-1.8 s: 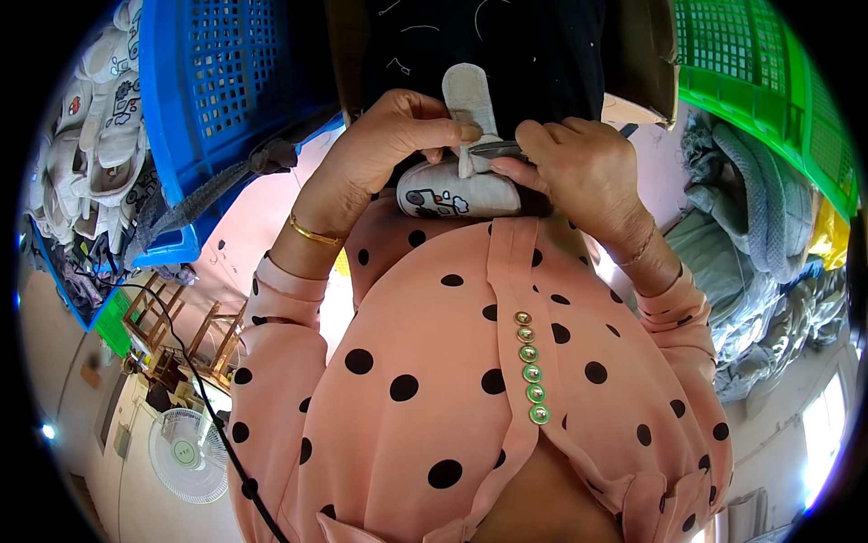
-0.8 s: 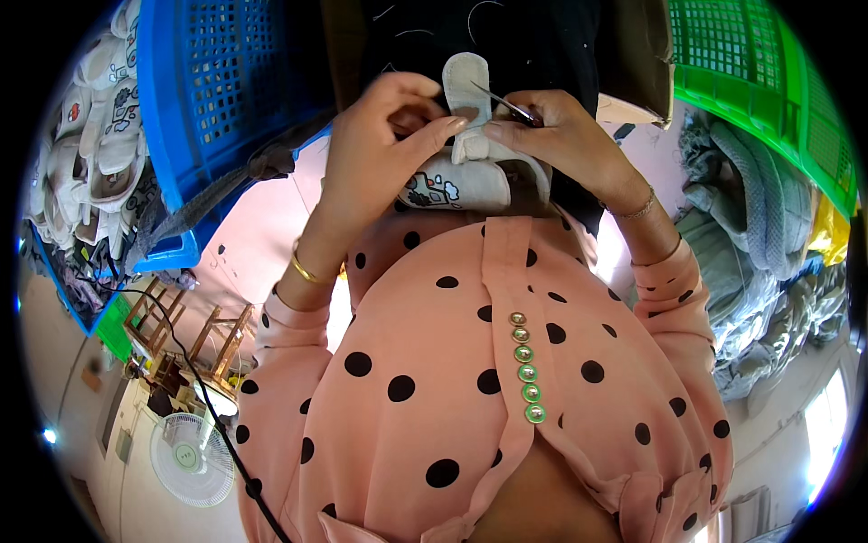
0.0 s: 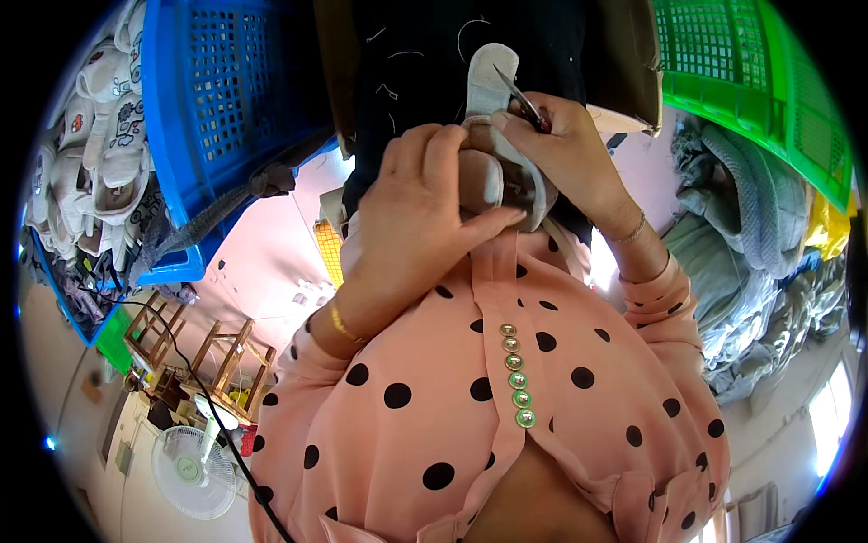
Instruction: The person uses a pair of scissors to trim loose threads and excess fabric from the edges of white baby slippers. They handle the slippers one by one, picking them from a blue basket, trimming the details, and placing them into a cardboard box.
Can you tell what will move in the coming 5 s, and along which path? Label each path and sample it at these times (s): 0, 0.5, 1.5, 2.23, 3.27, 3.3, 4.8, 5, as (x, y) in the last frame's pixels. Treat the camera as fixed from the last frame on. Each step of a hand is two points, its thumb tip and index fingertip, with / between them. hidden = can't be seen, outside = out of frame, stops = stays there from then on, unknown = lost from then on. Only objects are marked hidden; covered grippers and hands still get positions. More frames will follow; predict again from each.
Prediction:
small metal thread scissors: (523, 102) (525, 111) (592, 105) (570, 137) (560, 139) (560, 139) (552, 144) (548, 146)
white baby slipper with strap: (499, 166) (495, 173) (533, 148) (512, 196) (504, 204) stops
left hand: (506, 206)/(464, 138) (440, 155)/(450, 146) (506, 132)/(528, 115) (518, 156)/(514, 147) (520, 145)/(524, 139) (520, 144)/(524, 139) (521, 158)/(531, 147) (511, 159)/(521, 146)
right hand: (496, 120)/(510, 133) (502, 125)/(513, 118) (570, 116)/(583, 108) (561, 148)/(566, 137) (603, 156)/(600, 159) (603, 156)/(599, 161) (594, 161)/(595, 160) (592, 164)/(591, 162)

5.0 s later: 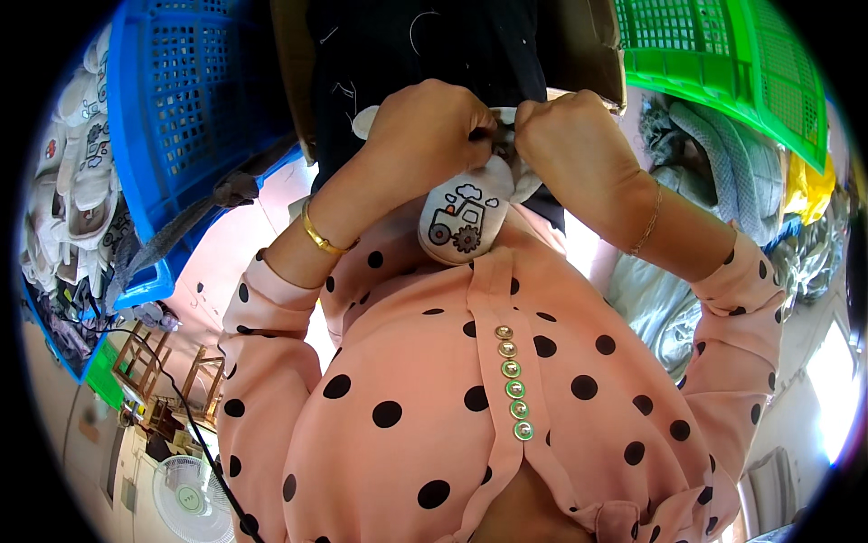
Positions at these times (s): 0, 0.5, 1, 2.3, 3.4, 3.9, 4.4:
small metal thread scissors: (510, 130) (572, 113) (554, 123) (541, 140) (570, 78) (547, 71) (501, 116)
white baby slipper with strap: (471, 197) (503, 108) (474, 108) (449, 123) (487, 66) (464, 69) (441, 130)
left hand: (472, 147)/(482, 133) (471, 99)/(473, 92) (346, 76)/(377, 38) (428, 204)/(441, 181) (501, 142)/(503, 111) (476, 125)/(472, 109) (457, 187)/(460, 168)
right hand: (556, 144)/(555, 142) (531, 119)/(556, 99) (526, 119)/(537, 120) (506, 136)/(509, 128) (539, 88)/(531, 91) (518, 83)/(512, 85) (482, 132)/(482, 149)

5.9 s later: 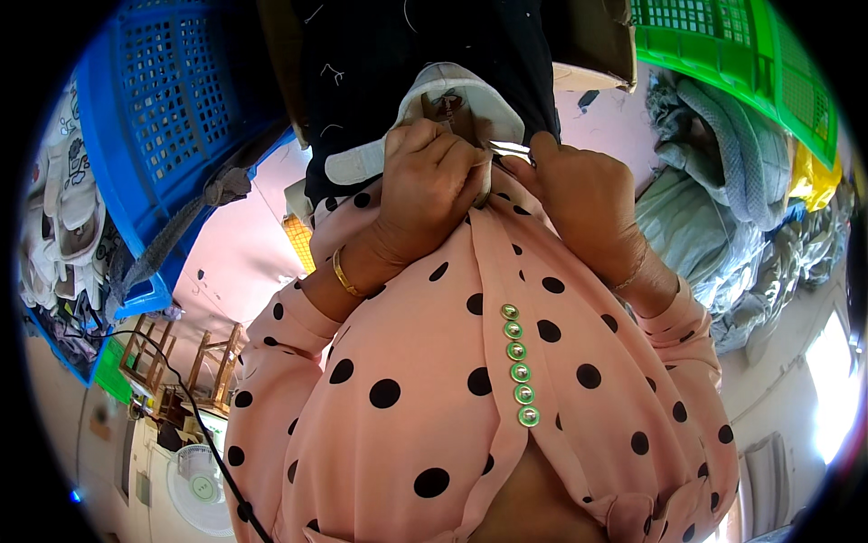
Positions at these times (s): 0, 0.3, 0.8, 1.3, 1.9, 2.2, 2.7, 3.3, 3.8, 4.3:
small metal thread scissors: (511, 151) (510, 151) (506, 149) (505, 151) (512, 108) (512, 108) (587, 93) (623, 108) (642, 79) outside
white baby slipper with strap: (457, 111) (457, 111) (455, 109) (456, 112) (449, 113) (455, 108) (480, 86) outside outside outside
left hand: (480, 166)/(479, 161) (478, 167)/(479, 162) (480, 166)/(479, 162) (478, 167)/(480, 163) (468, 157)/(468, 143) (467, 138)/(461, 125) (123, 70)/(122, 54) (475, 72)/(491, 12) (447, 15)/outside outside
right hand: (508, 163)/(549, 170) (506, 164)/(546, 170) (510, 164)/(548, 167) (509, 162)/(544, 166) (495, 125)/(493, 124) (496, 122)/(497, 123) (553, 92)/(558, 97) (582, 76)/(574, 38) (554, 58)/outside outside

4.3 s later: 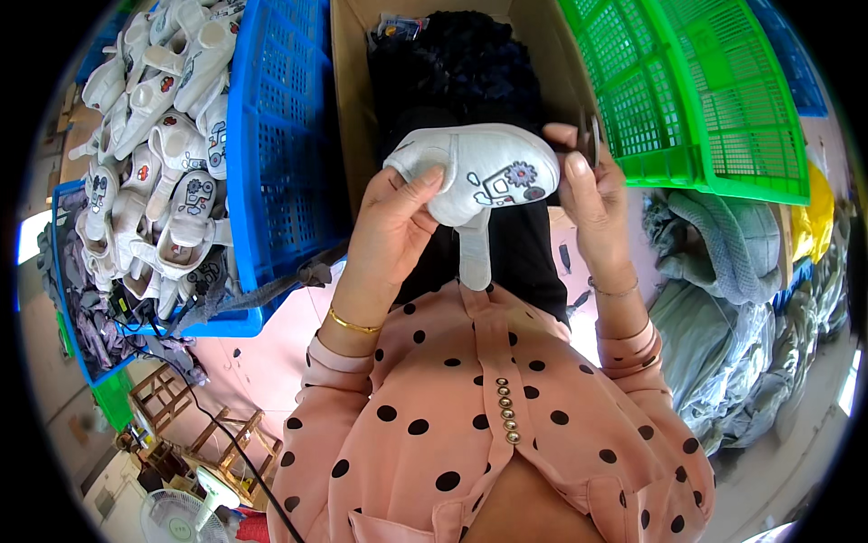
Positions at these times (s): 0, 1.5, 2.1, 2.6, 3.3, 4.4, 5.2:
small metal thread scissors: (590, 143) hidden (570, 200) (530, 117) (563, 128) (700, 107) (524, 127)
white baby slipper with strap: (475, 170) (495, 175) (467, 155) (485, 228) (478, 204) hidden hidden
left hand: (436, 168)/(447, 144) (436, 166)/(462, 153) (406, 146)/(440, 125) (484, 211)/(474, 193) (307, 103)/(332, 112) (178, 146)/(163, 124) (371, 258)/(334, 221)
right hand: (554, 163)/(547, 139) (479, 188)/(532, 106) (523, 188)/(532, 146) (492, 139)/(496, 160) (523, 144)/(521, 166) (723, 99)/(687, 90) (506, 147)/(480, 107)

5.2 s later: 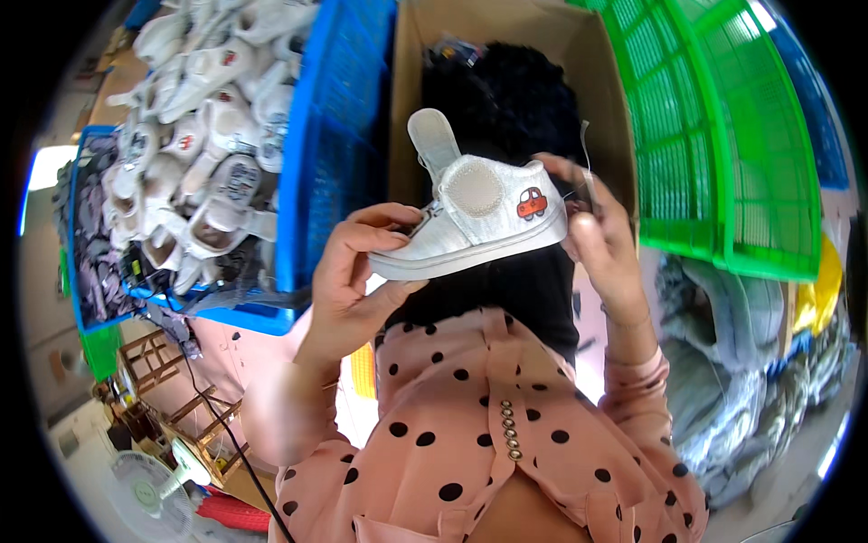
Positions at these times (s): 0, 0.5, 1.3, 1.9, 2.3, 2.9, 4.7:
small metal thread scissors: (586, 193) (566, 268) (588, 264) (605, 260) (517, 307) (520, 294) (496, 325)
white baby slipper with strap: (475, 217) (499, 298) (486, 274) (504, 283) (483, 319) (481, 314) (489, 310)
left hand: (423, 285)/(399, 245) (486, 311)/(486, 289) (445, 266)/(466, 259) (465, 274)/(478, 272) (481, 323)/(479, 316) (468, 300)/(467, 297) (470, 334)/(472, 321)
right hand: (570, 211)/(546, 162) (534, 291)/(537, 268) (567, 270)/(552, 254) (580, 263)/(570, 246) (502, 320)/(510, 313) (507, 307)/(526, 289) (503, 335)/(526, 327)

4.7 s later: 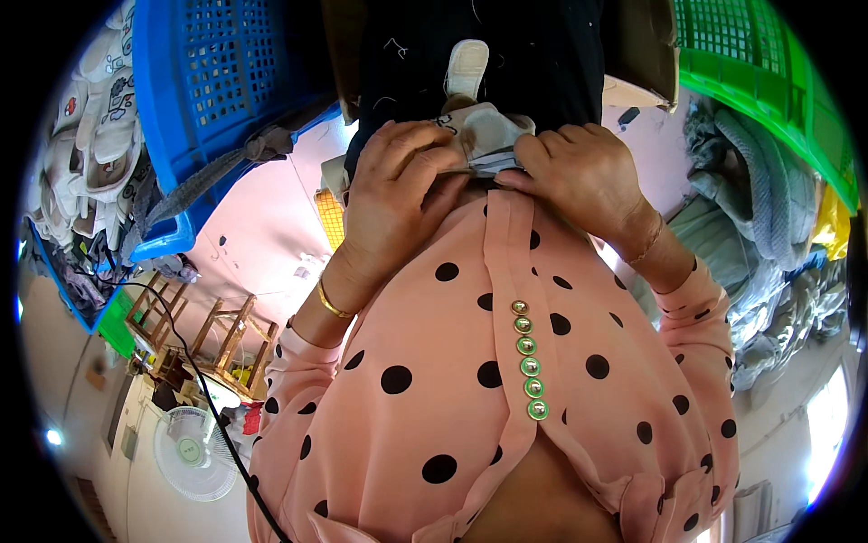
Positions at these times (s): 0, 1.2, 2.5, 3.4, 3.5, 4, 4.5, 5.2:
small metal thread scissors: (496, 160) (490, 157) (612, 134) (595, 79) (604, 85) (581, 99) (601, 108) (606, 93)
white baby slipper with strap: (481, 138) (480, 135) (541, 91) (535, 115) (538, 115) (548, 119) (550, 135) (551, 140)
left hand: (459, 177)/(457, 158) (460, 176)/(456, 153) (518, 135)/(510, 112) (540, 79)/(534, 72) (542, 70)/(537, 63) (548, 70)/(547, 63) (529, 52)/(539, 55) (556, 120)/(558, 100)
right hand: (507, 175)/(542, 162) (506, 169)/(535, 156) (583, 147)/(593, 105) (587, 92)/(593, 66) (598, 103)/(610, 89) (578, 117)/(622, 122) (564, 133)/(585, 99) (597, 122)/(573, 75)

